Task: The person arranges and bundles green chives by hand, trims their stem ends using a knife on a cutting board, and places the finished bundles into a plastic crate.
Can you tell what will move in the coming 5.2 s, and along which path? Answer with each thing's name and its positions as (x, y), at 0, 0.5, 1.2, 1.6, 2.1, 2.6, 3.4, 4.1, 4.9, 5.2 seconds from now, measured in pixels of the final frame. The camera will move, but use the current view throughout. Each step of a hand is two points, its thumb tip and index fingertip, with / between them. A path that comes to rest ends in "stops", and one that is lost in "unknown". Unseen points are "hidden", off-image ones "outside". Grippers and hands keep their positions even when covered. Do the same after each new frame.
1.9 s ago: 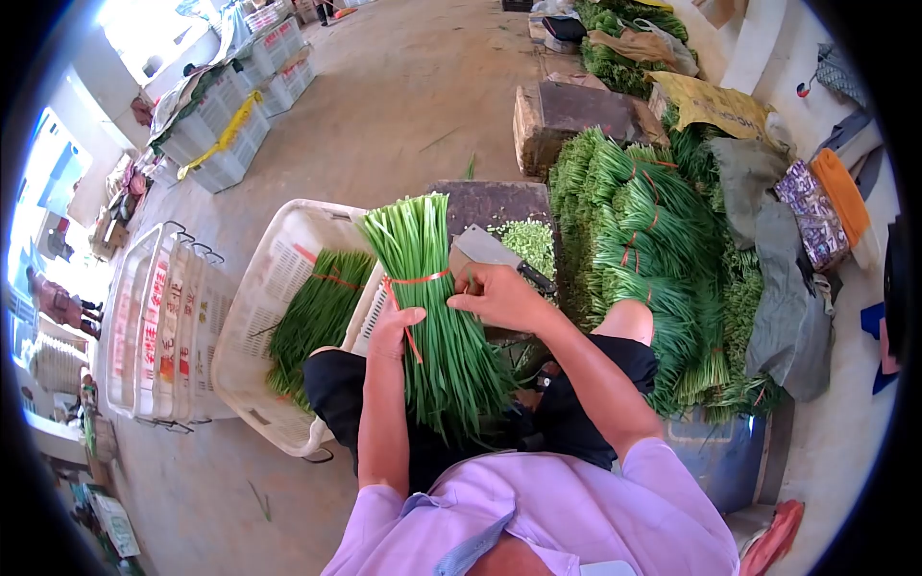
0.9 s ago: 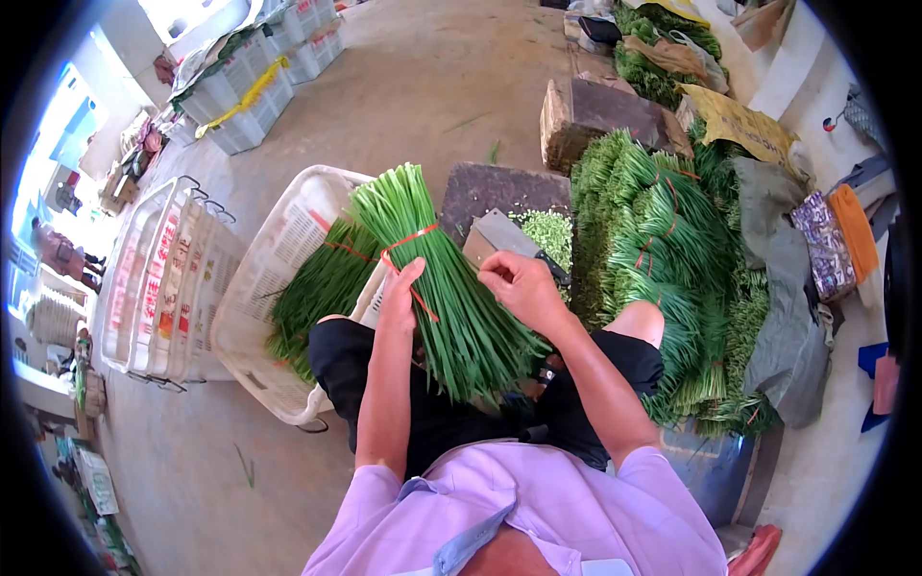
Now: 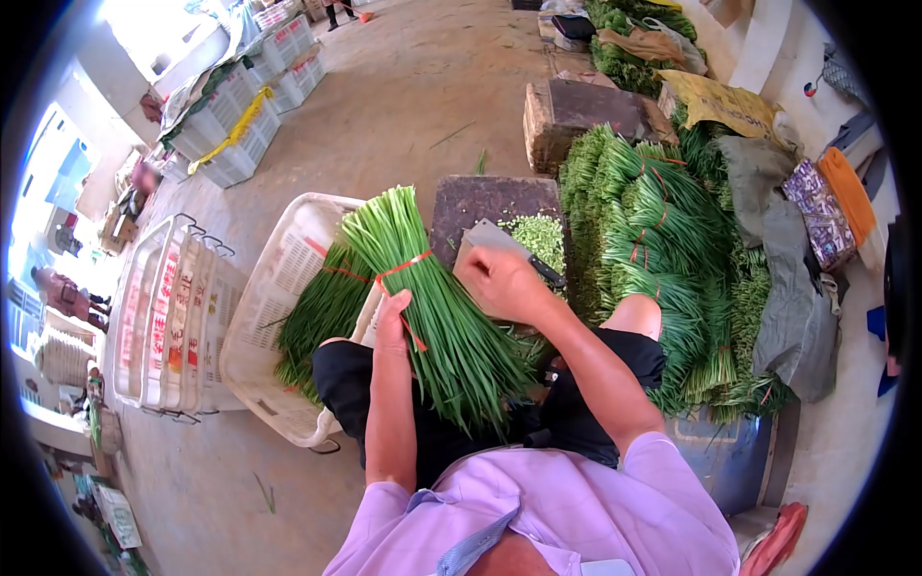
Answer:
green chive bundle with red tie: (429, 307) (416, 263) (443, 261) (450, 280) (460, 285) (466, 284) (471, 283) stops
left hand: (408, 291)/(416, 266) (447, 306)/(434, 263) (421, 292)/(439, 284) (438, 295)/(460, 283) (453, 308)/(466, 291) (473, 313)/(471, 292) (474, 315)/(472, 294) (474, 316)/(471, 295) (470, 321)/(472, 297) (470, 323)/(472, 299)
right hand: (464, 275)/(471, 274) (504, 246)/(482, 304) (480, 316)/(465, 295) (507, 292)/(510, 293) (504, 210)/(503, 217) (461, 255)/(463, 256) (476, 275)/(480, 271) (494, 230)/(493, 238) (489, 206)/(484, 196) (506, 180)/(503, 181)

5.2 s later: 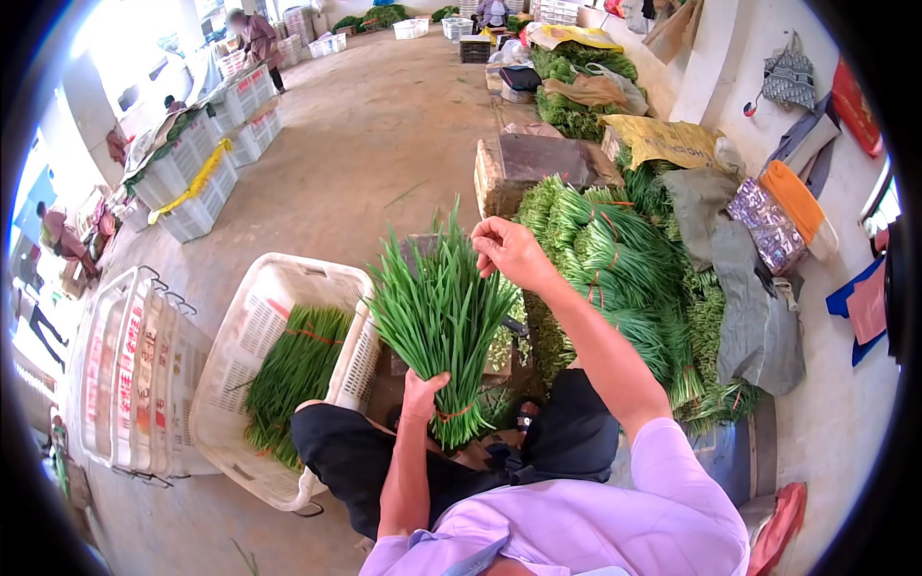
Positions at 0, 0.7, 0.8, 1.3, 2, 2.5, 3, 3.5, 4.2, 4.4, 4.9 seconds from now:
right hand: (474, 240)/(471, 241) (489, 229)/(486, 235) (486, 240)/(483, 245) (487, 219)/(486, 227) (440, 261)/(439, 264) (430, 284)/(427, 284) (428, 275)/(427, 276) (420, 301)/(421, 294) (425, 396)/(417, 388) (461, 370)/(458, 363) (482, 251)/(476, 265)

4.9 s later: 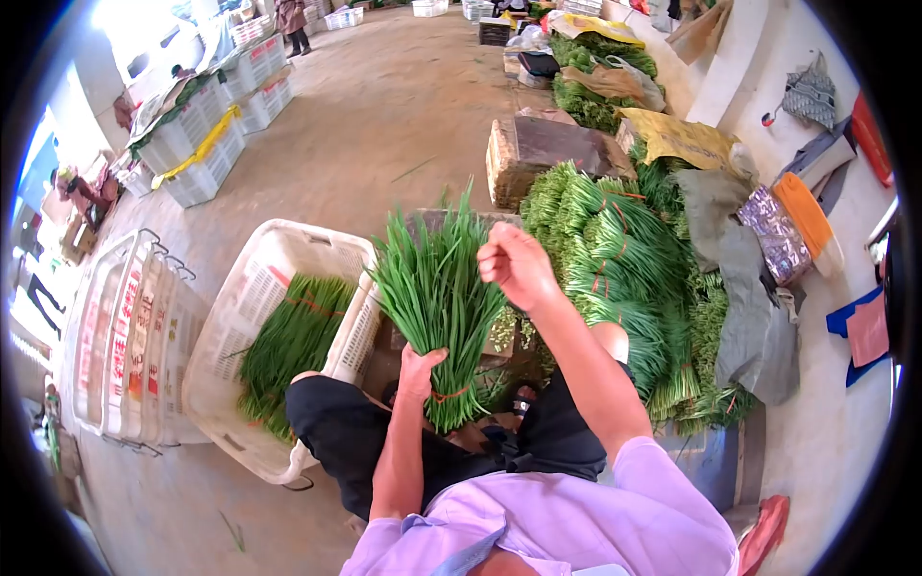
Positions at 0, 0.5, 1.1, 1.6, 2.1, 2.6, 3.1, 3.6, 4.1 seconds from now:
left hand: (444, 352)/(441, 330) (434, 341)/(434, 328) (437, 341)/(439, 330) (427, 338)/(431, 325) stops
right hand: (498, 227)/(491, 241) (458, 299)/(462, 293) (447, 303)/(449, 291) (457, 303)/(457, 308) (453, 313)/(453, 306) (455, 303)/(450, 306) (471, 279)/(466, 285) (423, 323)/(421, 328) (453, 306)/(449, 305)

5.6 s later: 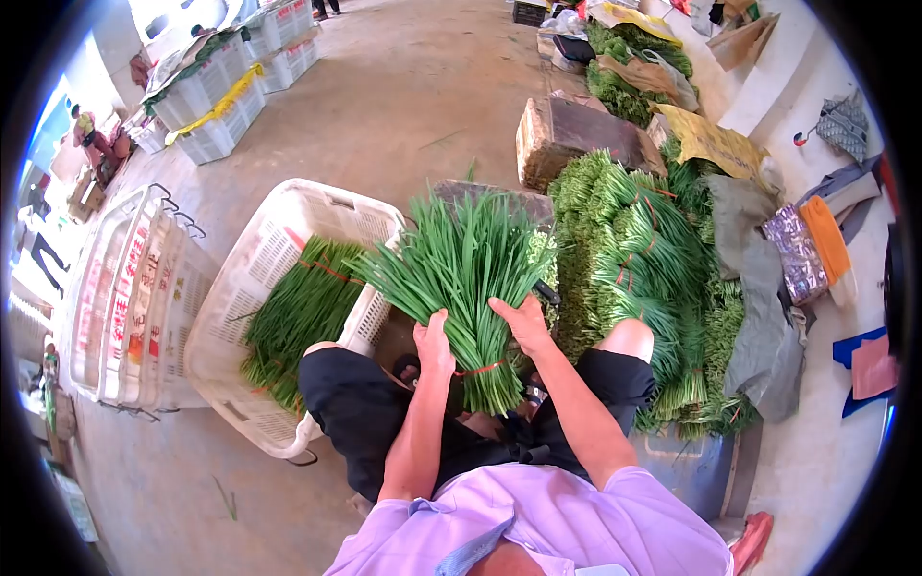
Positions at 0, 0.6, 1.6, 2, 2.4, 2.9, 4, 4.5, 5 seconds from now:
green chive bundle with red tie: (467, 298) (457, 292) (452, 295) (456, 296) (455, 292) (447, 293) (464, 290) (465, 293) (443, 293)
right hand: (493, 300)/(497, 287) (479, 297)/(488, 280) (466, 302)/(462, 288) (462, 309)/(461, 299) (468, 308)/(468, 302) (523, 306)/(525, 300) (521, 211)/(517, 207) (521, 229)/(523, 238) (552, 244)/(555, 219)

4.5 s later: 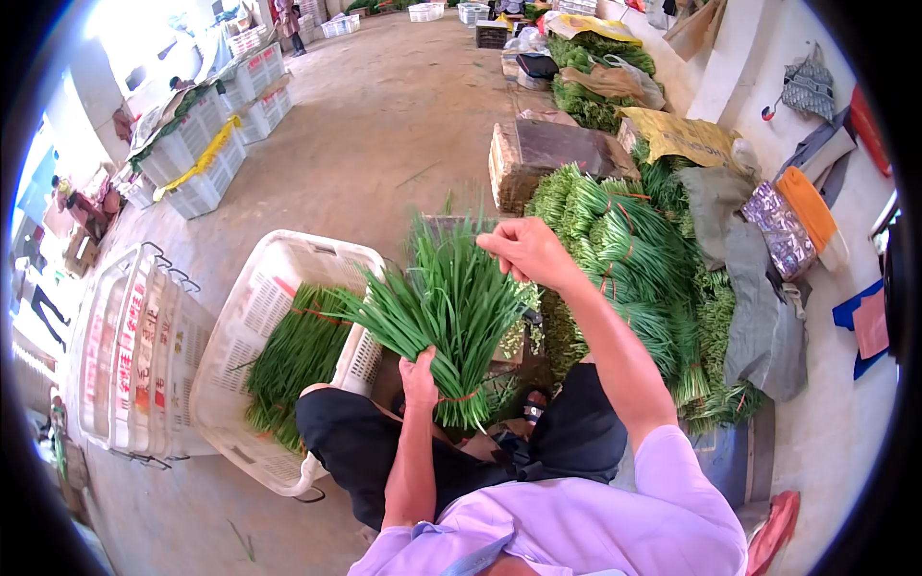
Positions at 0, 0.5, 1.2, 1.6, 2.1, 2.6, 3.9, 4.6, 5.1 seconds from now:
green chive bundle with red tie: (445, 324) (424, 327) (439, 329) (430, 328) (427, 331) (422, 331) (413, 334) (447, 337) (446, 329)
left hand: (430, 348)/(429, 340) (412, 343)/(412, 334) (424, 346)/(423, 338) (418, 343)/(418, 333) (411, 342)/(408, 333) (403, 342)/(401, 333) (384, 342)/(392, 326) (433, 346)/(425, 335) (446, 345)/(420, 327)
right hand: (481, 258)/(486, 266) (520, 267)/(521, 242) (438, 339)/(432, 330) (446, 335)/(445, 332) (445, 353)/(448, 351) (458, 346)/(457, 348) (504, 342)/(516, 314) (464, 345)/(469, 328) (462, 355)/(472, 333)

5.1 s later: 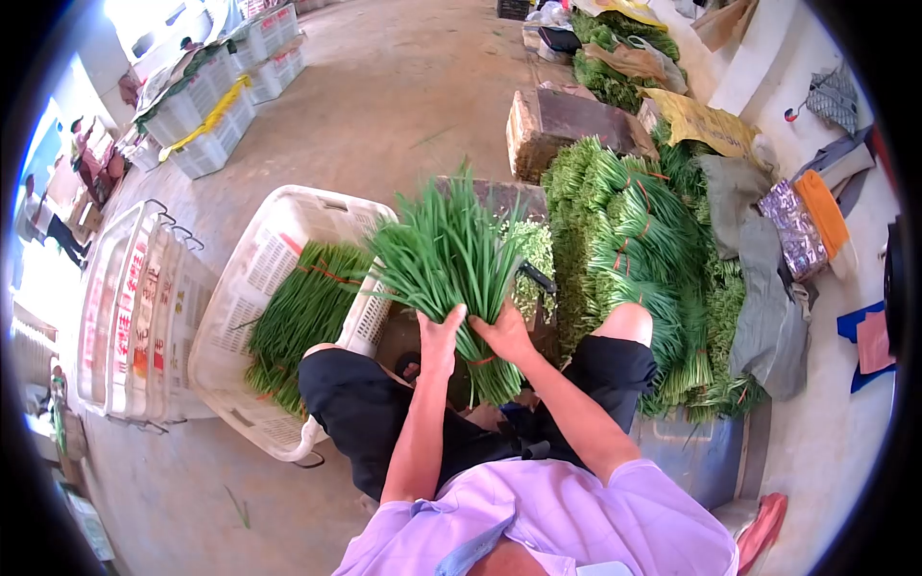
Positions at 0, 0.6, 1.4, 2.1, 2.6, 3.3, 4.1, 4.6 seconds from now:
left hand: (460, 307)/(434, 288) (450, 310)/(438, 297) (456, 314)/(445, 300) (457, 316)/(448, 303) (457, 317)/(447, 302) (465, 320)/(458, 304) (465, 320)/(458, 306) (471, 323)/(468, 312)
right hand: (476, 318)/(487, 296) (477, 320)/(483, 306) (482, 286)/(485, 274) (518, 261)/(519, 262) (491, 276)/(497, 272) (490, 268)/(490, 253) (460, 266)/(457, 258) (454, 225)/(455, 226)

